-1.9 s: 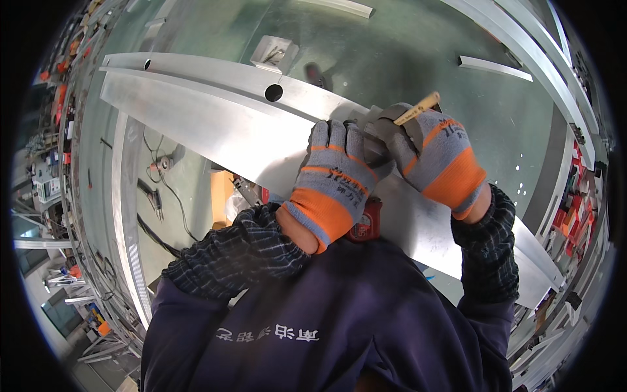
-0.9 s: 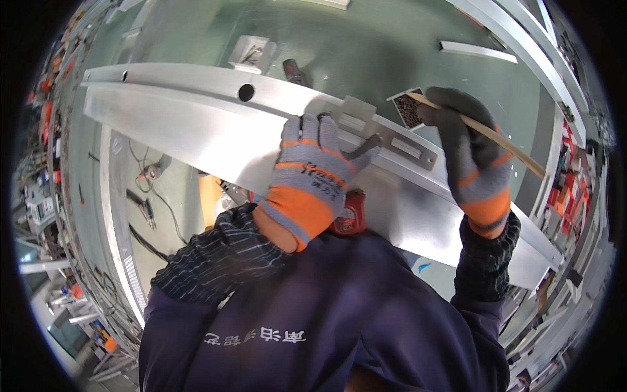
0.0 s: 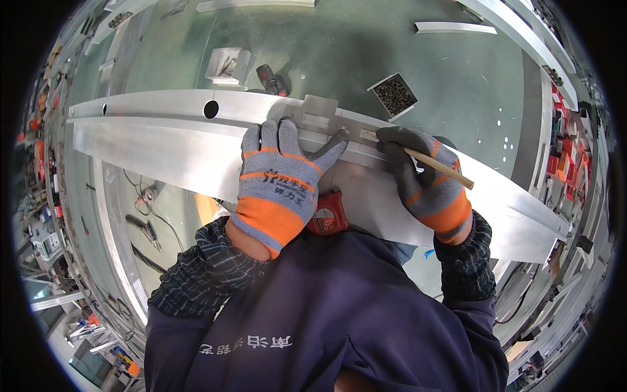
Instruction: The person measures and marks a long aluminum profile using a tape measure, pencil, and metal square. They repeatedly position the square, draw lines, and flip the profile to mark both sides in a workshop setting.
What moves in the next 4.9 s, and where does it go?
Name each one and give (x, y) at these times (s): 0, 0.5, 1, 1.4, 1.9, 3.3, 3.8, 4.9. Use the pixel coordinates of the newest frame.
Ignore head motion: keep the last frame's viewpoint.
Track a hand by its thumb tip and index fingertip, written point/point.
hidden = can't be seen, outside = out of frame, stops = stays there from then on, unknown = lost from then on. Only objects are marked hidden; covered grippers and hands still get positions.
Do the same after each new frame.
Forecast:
wooden pencil: (431, 164) (426, 155) (433, 125) (437, 130) (420, 145) (452, 143) (474, 153) (467, 153)
slotted metal template plate: (343, 124) (345, 124) (345, 124) (346, 122) (345, 124) (351, 102) (239, 161) (274, 178)
left hand: (306, 175)/(339, 134) (309, 179)/(341, 135) (308, 170)/(338, 131) (314, 171)/(338, 133) (307, 174)/(339, 133) (309, 109)/(314, 86) (209, 175)/(209, 156) (252, 184)/(235, 163)
right hand: (392, 156)/(383, 137) (388, 153)/(377, 137) (409, 139)/(400, 135) (414, 143)/(402, 135) (396, 145)/(384, 124) (432, 123)/(439, 99) (461, 135)/(463, 119) (450, 143)/(451, 127)

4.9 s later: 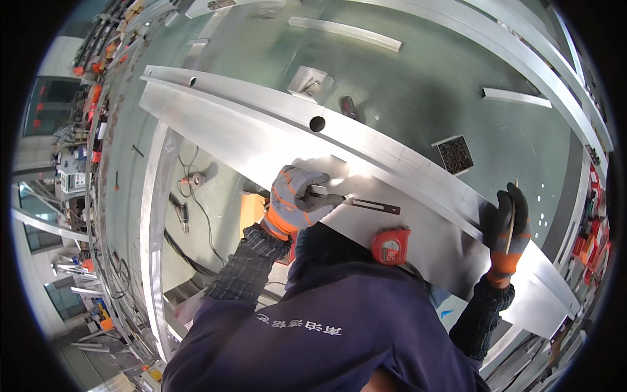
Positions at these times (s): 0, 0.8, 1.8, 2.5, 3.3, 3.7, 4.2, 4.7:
wooden pencil: (511, 218) (509, 221) (505, 222) (517, 213) (514, 126) (511, 126) (497, 189) (434, 235)
slotted metal template plate: (351, 202) (353, 199) (352, 196) (352, 196) (352, 196) (352, 196) (356, 196) (353, 178)
long aluminum profile with round holes: (372, 153) (372, 153) (372, 153) (388, 116) (427, 75) (424, 69) (441, 64) (441, 64)
left hand: (330, 201)/(324, 178) (339, 198)/(328, 172) (328, 190)/(311, 155) (338, 122)/(336, 74) (374, 63)/(377, 29) (378, 61)/(381, 17) (343, 207)/(341, 178) (337, 200)/(330, 175)
right hand: (500, 207)/(504, 193) (505, 204)/(509, 187) (483, 220)/(505, 188) (491, 226)/(518, 179) (500, 134)/(511, 107) (502, 130)/(511, 105) (469, 192)/(466, 176) (435, 248)/(433, 230)

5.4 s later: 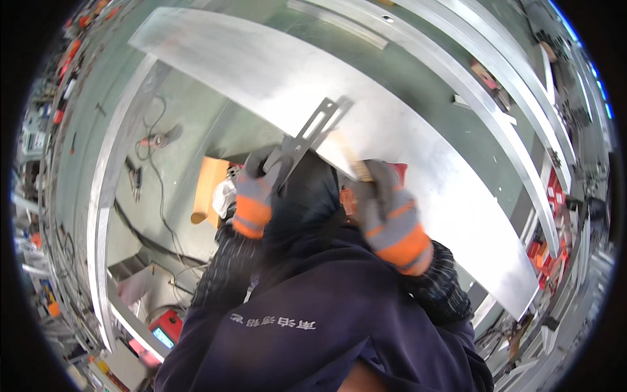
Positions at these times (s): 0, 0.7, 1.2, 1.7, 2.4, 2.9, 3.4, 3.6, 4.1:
slotted metal template plate: (306, 137) (205, 198) hidden hidden hidden hidden hidden hidden hidden
wide flat aluminum panel: (367, 132) (367, 132) (367, 132) (367, 132) (367, 132) (367, 132) (367, 132) (367, 132) (383, 167)
red tape measure: (394, 174) (394, 174) (386, 182) (363, 175) (235, 208) hidden hidden hidden hidden
left hand: (284, 169)/(277, 152) (212, 212)/(212, 209) (232, 216)/(231, 218) (216, 218)/(212, 221) (239, 209)/(233, 204) (234, 209)/(231, 206) (232, 183)/(227, 175) (228, 161)/(222, 146) (274, 131)/(296, 129)
right hand: (365, 188)/(362, 164) (352, 189)/(358, 158) (384, 191)/(395, 159) (360, 188)/(368, 151) (351, 185)/(350, 156) (395, 246)/(390, 229) (419, 242)/(418, 225) (458, 227)/(470, 208) (461, 271)/(441, 252)

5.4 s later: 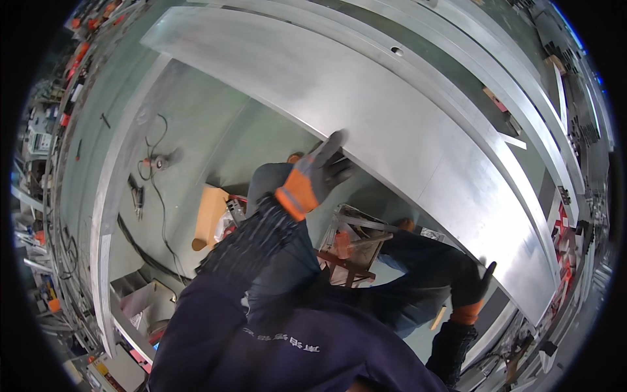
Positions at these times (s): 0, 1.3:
wide flat aluminum panel: (402, 145) (413, 90)
left hand: (328, 137)/(342, 132) (302, 111)/(301, 109)
right hand: (464, 273)/(478, 257) (344, 143)/(346, 145)

